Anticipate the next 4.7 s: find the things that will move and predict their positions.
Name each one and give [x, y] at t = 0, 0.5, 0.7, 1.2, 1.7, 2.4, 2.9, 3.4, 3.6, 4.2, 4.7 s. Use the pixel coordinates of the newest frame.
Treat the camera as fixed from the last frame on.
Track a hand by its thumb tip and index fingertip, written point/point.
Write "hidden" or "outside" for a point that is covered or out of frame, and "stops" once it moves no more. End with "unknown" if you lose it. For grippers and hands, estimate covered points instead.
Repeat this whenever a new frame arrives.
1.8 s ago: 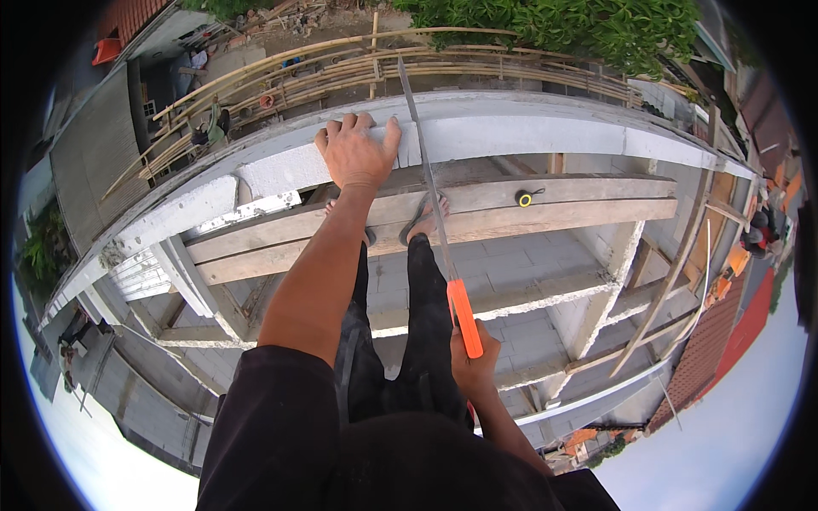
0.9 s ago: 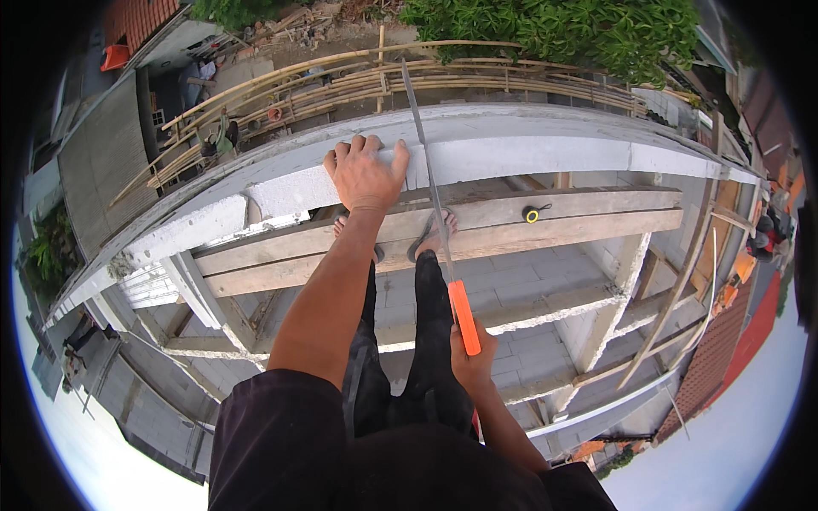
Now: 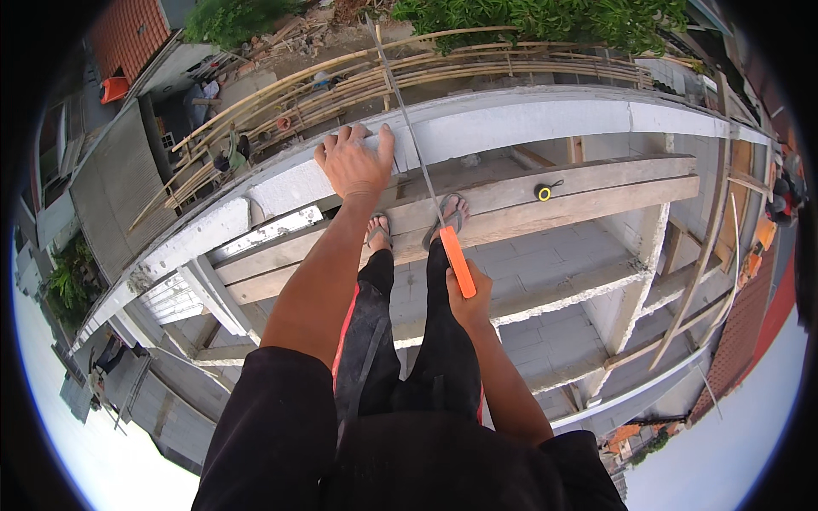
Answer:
hand saw with orange handle: [431, 189] [431, 189] [430, 189] [436, 206] [447, 237] [438, 231] [445, 229] [446, 228] [437, 209] [432, 199] [430, 192]
left hand: [385, 131]/[365, 135] [385, 127]/[364, 127] [385, 125]/[363, 123] [392, 128]/[365, 114] [391, 125]/[358, 103] [388, 124]/[355, 100] [390, 123]/[357, 96] [392, 117]/[356, 96] [386, 121]/[352, 103] stops
right hand: [451, 271]/[454, 274] [451, 274]/[463, 262] [447, 279]/[459, 263] [454, 289]/[463, 256] [460, 313]/[465, 289] [453, 292]/[462, 267] [456, 297]/[463, 275] [455, 299]/[462, 279] [443, 271]/[453, 248] [442, 268]/[448, 245] [443, 262]/[447, 249]

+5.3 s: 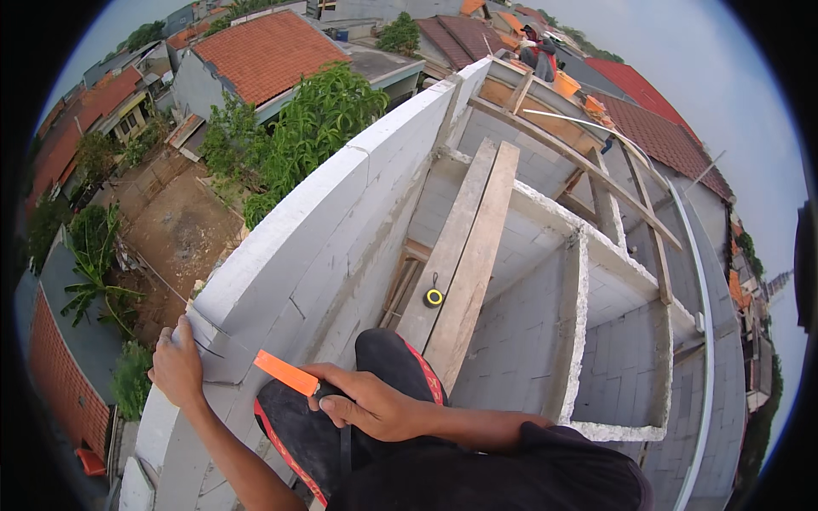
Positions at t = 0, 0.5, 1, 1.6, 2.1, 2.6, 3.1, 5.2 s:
hand saw with orange handle: [230, 340] [236, 342] [243, 346] [243, 339] [247, 347] [249, 351] [248, 346] [602, 311]
left hand: [183, 320]/[168, 331] [183, 320]/[167, 331] [185, 319]/[168, 331] [192, 310]/[187, 329] [192, 312]/[189, 330] [185, 321]/[171, 332] [182, 318]/[167, 329] [218, 371]/[182, 361]
right hand: [320, 404]/[299, 369] [328, 402]/[307, 376] [342, 411]/[322, 383] [352, 380]/[330, 371] [358, 383]/[336, 372] [343, 410]/[326, 387] [334, 410]/[321, 387] [671, 362]/[670, 373]

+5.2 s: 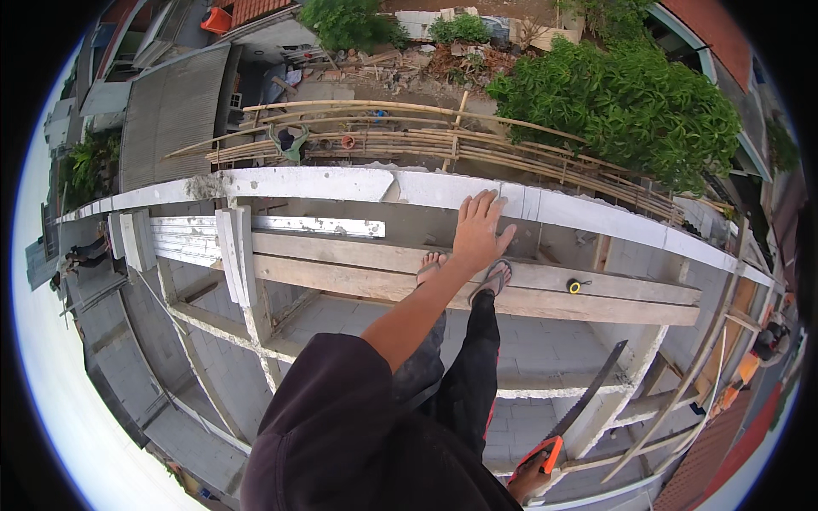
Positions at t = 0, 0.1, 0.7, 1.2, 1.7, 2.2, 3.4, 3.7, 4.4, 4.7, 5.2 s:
hand saw with orange handle: [573, 414] [560, 412] [566, 380] [545, 410] [545, 403] [545, 395] [544, 395] [526, 389] [532, 395] [528, 390] [523, 399]
left hand: [512, 228]/[503, 198] [449, 292]/[438, 275] [430, 340]/[424, 338] [441, 322]/[439, 312] [362, 380]/[377, 379] [416, 383]/[395, 355] [381, 389]/[400, 389] [371, 388]/[384, 380] [376, 371]/[397, 378] [381, 415]/[377, 383] [377, 371]/[379, 358]
right hand: [544, 453]/[537, 454] [551, 442]/[544, 446] [570, 399]/[563, 414] [537, 419]/[528, 424] [503, 426]/[505, 437] [550, 406]/[548, 420] [558, 403]/[559, 416] [542, 398]/[542, 412] [546, 405]/[545, 417] [542, 400]/[542, 413] [537, 404]/[538, 417]

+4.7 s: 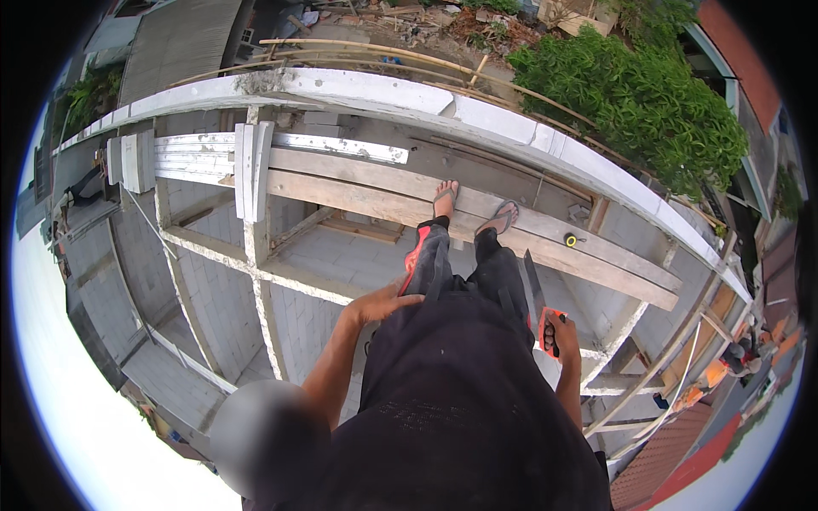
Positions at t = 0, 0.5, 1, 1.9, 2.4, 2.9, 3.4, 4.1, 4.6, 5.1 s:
hand saw with orange handle: [539, 301] [534, 309] [536, 305] [540, 301] [606, 323] [592, 189] [583, 208] [578, 174] [572, 174] [569, 185]
left hand: [422, 296]/[411, 274] [415, 261]/[409, 256] [414, 260]/[412, 259] [427, 262]/[418, 259] [458, 219]/[448, 203] [549, 133]/[541, 114] [546, 132]/[534, 114] stops
right hand: [551, 312]/[549, 324] [546, 316]/[545, 328] [548, 313]/[546, 325] [556, 317]/[551, 322] [577, 372]/[573, 369] [579, 232]/[588, 224] [562, 246]/[569, 242] [564, 209]/[568, 213] [556, 218]/[562, 224] [549, 227]/[552, 234]

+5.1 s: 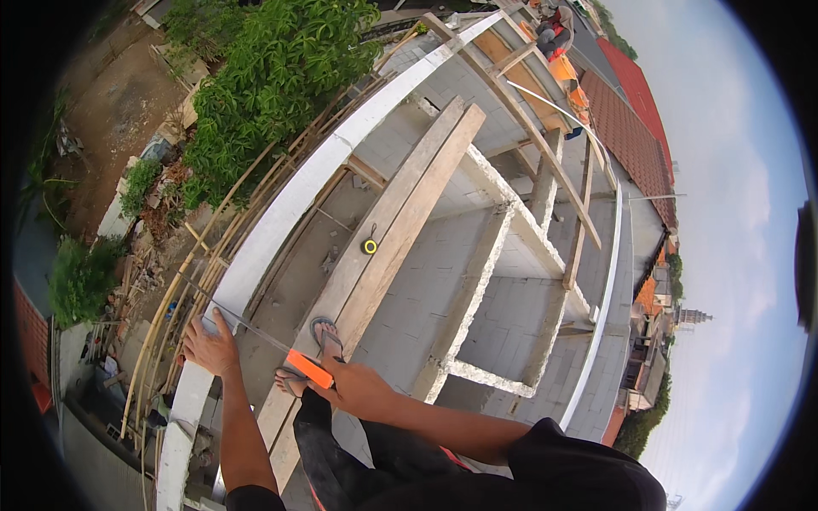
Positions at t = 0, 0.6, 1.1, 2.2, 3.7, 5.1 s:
hand saw with orange handle: [266, 337] [306, 357] [303, 356] [265, 335] [278, 338] [278, 330]
left hand: [217, 313]/[199, 319] [217, 311]/[199, 319] [220, 306]/[200, 312] [217, 306]/[191, 308] [228, 325]/[195, 307] [231, 321]/[193, 302]
right hand: [316, 390]/[328, 376] [360, 407]/[372, 395] [355, 393]/[370, 390] [309, 369]/[325, 367] [334, 374]/[329, 349] [332, 366]/[332, 356]

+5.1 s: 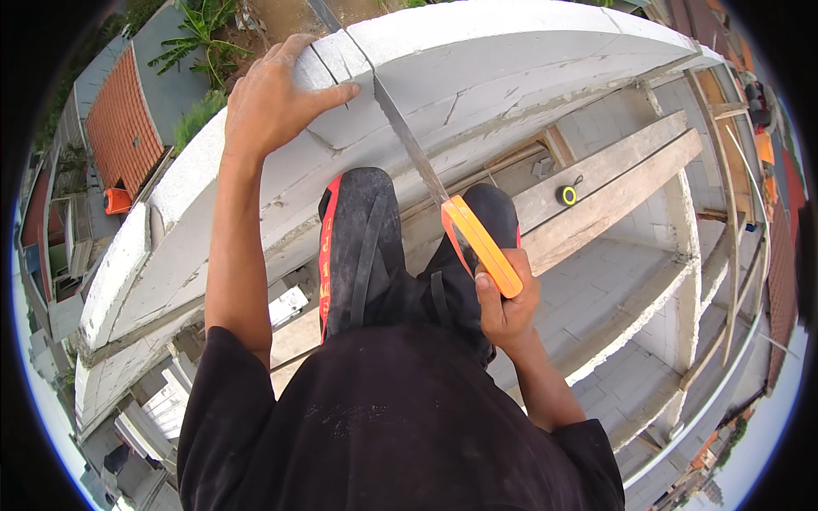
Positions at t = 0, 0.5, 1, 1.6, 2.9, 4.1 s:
hand saw with orange handle: [423, 166] [437, 137] [401, 170] [379, 148] [367, 144] [378, 102]
left hand: [351, 94]/[309, 41] [330, 109]/[287, 51] [327, 111]/[286, 55] [325, 108]/[289, 67] [324, 111]/[289, 61] [337, 103]/[297, 51]
right hand: [479, 284]/[488, 268] [498, 313]/[503, 272] [446, 322]/[465, 280] [416, 282]/[439, 254] [409, 268]/[425, 241] [435, 231]/[452, 211]

